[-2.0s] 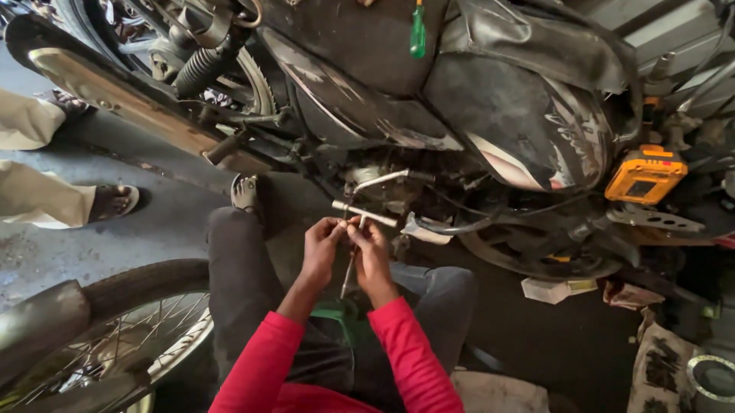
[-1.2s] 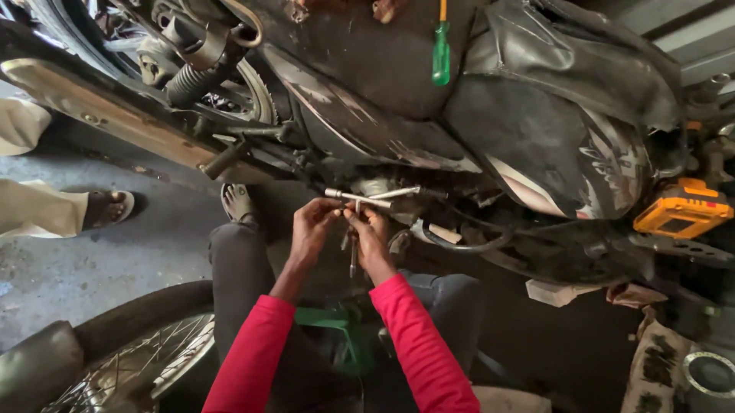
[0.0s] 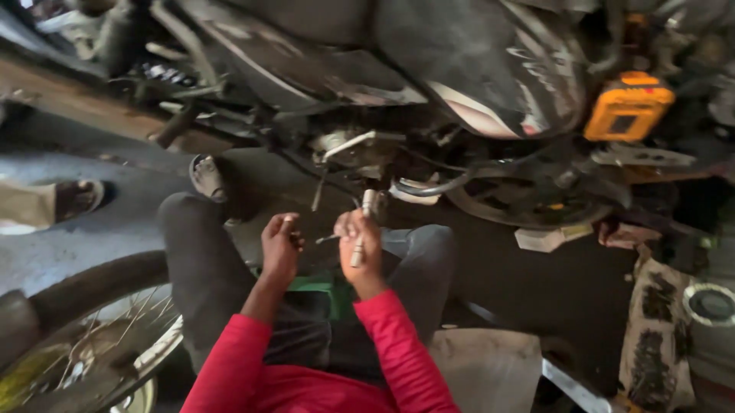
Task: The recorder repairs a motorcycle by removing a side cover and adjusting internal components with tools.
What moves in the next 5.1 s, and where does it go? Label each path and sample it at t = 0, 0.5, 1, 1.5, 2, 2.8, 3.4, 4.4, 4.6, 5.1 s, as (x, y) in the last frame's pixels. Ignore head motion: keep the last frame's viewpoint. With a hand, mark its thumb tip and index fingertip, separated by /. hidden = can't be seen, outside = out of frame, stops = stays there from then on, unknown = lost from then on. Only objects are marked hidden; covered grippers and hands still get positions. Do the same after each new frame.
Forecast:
metal T-handle socket wrench: (359, 233) (358, 192) (372, 127) (373, 124) (371, 135) (376, 119) (373, 115) (370, 115) (371, 115) (355, 130)
black motorcycle side cover: (308, 69) (308, 69) (285, 61) (292, 60) (287, 61) (282, 58) (281, 56) (285, 61) (284, 60) (284, 68)
left hand: (289, 217)/(296, 219) (244, 134)/(254, 138) (204, 16)/(200, 27) outside/(193, 15) outside/(186, 7) outside outside/(174, 0) (191, 25)/(203, 43) (208, 24)/(220, 41) (223, 20)/(212, 27)
right hand: (365, 214)/(361, 223) (367, 174)/(366, 155) (401, 98)/(397, 99) (401, 96)/(395, 99) (390, 105)/(389, 106) (386, 97)/(388, 97) (386, 87)/(382, 94) (377, 95)/(378, 102) (375, 97)/(376, 102) (360, 116)/(363, 116)

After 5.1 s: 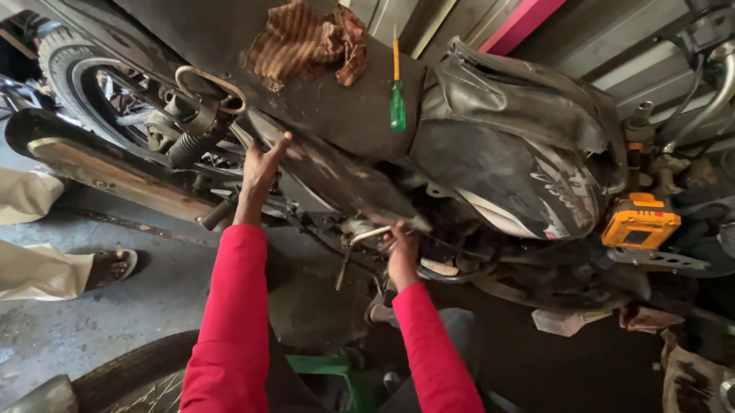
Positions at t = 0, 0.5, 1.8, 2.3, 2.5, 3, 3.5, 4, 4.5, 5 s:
metal T-handle socket wrench: (390, 237) (394, 244) (407, 254) (404, 259) (409, 258) (393, 270) (387, 270) (393, 271) (388, 269) (323, 291)
black motorcycle side cover: (339, 184) (340, 181) (332, 185) (329, 191) (331, 192) (319, 196) (310, 196) (315, 194) (326, 163) (326, 163)
left hand: (288, 134)/(273, 135) (280, 132)/(272, 141) (234, 119)/(237, 124) (246, 149)/(250, 158) (267, 186)/(273, 195) (265, 200)/(267, 208) (256, 198)/(270, 210) (259, 200)/(268, 213) (293, 235)/(299, 231) (305, 282)/(311, 295)
right hand: (398, 225)/(400, 224) (407, 215)/(397, 222) (431, 207)/(421, 222) (429, 210)/(419, 228) (429, 209)/(420, 229) (412, 226)/(399, 239) (406, 233)/(398, 246) (409, 234)/(398, 243) (377, 260)/(368, 252) (328, 306)/(321, 293)

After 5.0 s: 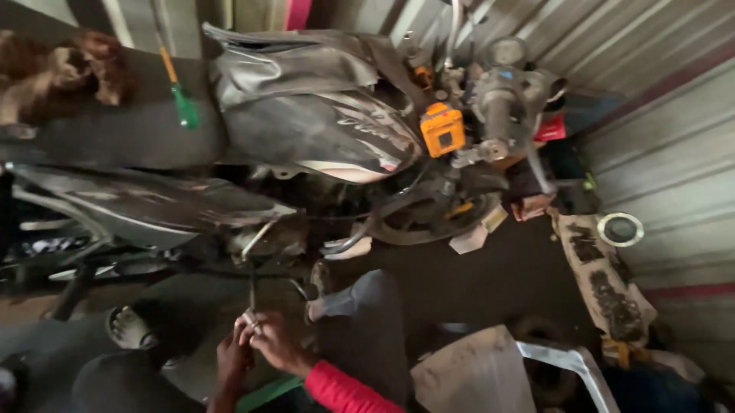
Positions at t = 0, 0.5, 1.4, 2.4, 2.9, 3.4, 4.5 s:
metal T-handle socket wrench: (253, 322) (266, 311) (257, 340) (253, 333) (252, 327) (245, 332) (245, 324)
left hand: (237, 322)/(251, 330) (274, 325)/(271, 312) (266, 318)/(264, 318) (257, 318)/(255, 320) (256, 314)/(255, 315) (248, 313)/(251, 317) (257, 300)/(261, 308)
right hand: (254, 338)/(240, 330) (262, 325)/(251, 314) (437, 297)/(430, 268) (500, 317)/(481, 297) (387, 295)/(385, 283) (268, 322)/(258, 314) (434, 351)/(426, 338)

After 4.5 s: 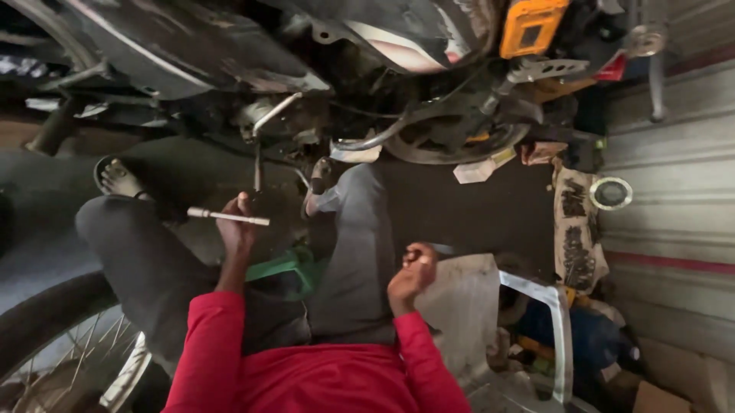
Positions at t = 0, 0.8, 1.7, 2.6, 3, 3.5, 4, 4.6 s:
metal T-handle socket wrench: (229, 217) (227, 221) (151, 165) (160, 163) (155, 162) (164, 124) (151, 133) (177, 142)
black motorcycle side cover: (189, 52) (189, 52) (159, 46) (159, 45) (165, 44) (169, 36) (188, 53) (205, 88)
left hand: (243, 194)/(246, 204) (236, 200)/(243, 209) (159, 139)/(176, 158) (168, 140)/(176, 146) (160, 136)/(174, 149) (178, 112)/(176, 116) (171, 127)/(168, 120) (195, 153)/(187, 150)
right hand: (424, 258)/(415, 247) (405, 205)/(392, 203) (217, 44)/(232, 24) (218, 37)/(234, 17) (220, 40)/(234, 23) (231, 41)/(239, 27) (245, 44)/(252, 30) (271, 92)/(279, 74)

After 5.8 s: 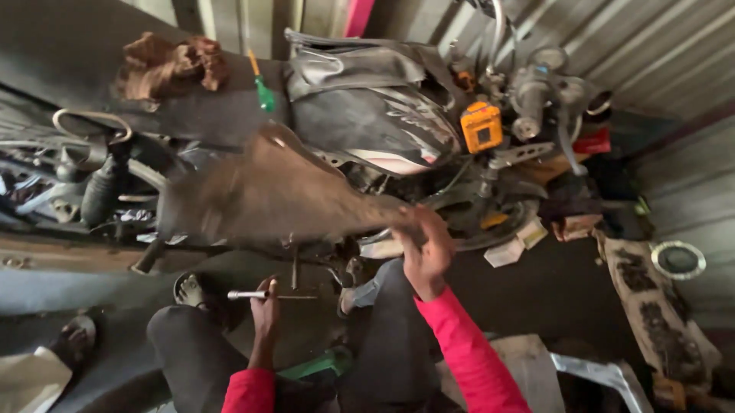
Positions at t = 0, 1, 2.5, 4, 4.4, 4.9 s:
metal T-handle socket wrench: (262, 295) (255, 305) (288, 285) (348, 282) (320, 288) (323, 295)
black motorcycle side cover: (281, 195) (484, 38) (410, 83) stops
left hand: (275, 281)/(277, 275) (270, 288)/(267, 282) (296, 295)/(294, 295) (270, 277)/(275, 270) (263, 277)/(270, 274) (270, 278)/(273, 273)
right hand: (400, 225)/(414, 211) (489, 68)/(477, 73) (302, 280)/(299, 265) (361, 284)/(362, 296) (337, 294)/(335, 304) (332, 291)/(337, 301)

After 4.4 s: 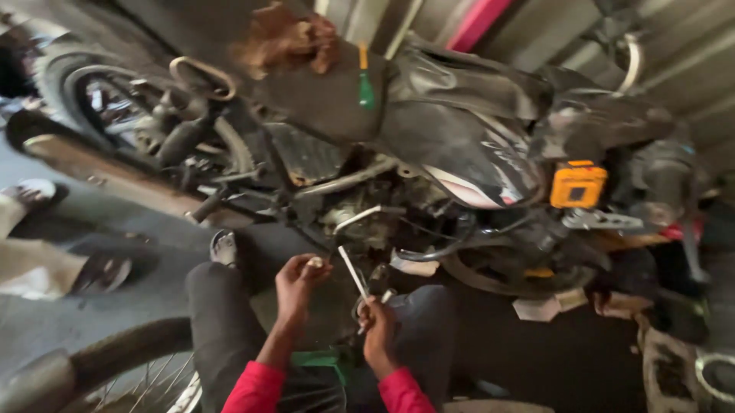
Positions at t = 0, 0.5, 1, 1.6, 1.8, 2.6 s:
left hand: (313, 261)/(320, 259) (318, 263)/(322, 259) (331, 270)/(333, 267) (336, 273)/(337, 270) stops
right hand: (376, 298)/(371, 308) (369, 292)/(371, 304) (375, 297)/(373, 301) (362, 285)/(360, 290) (366, 286)/(363, 291) (363, 292)/(362, 300)

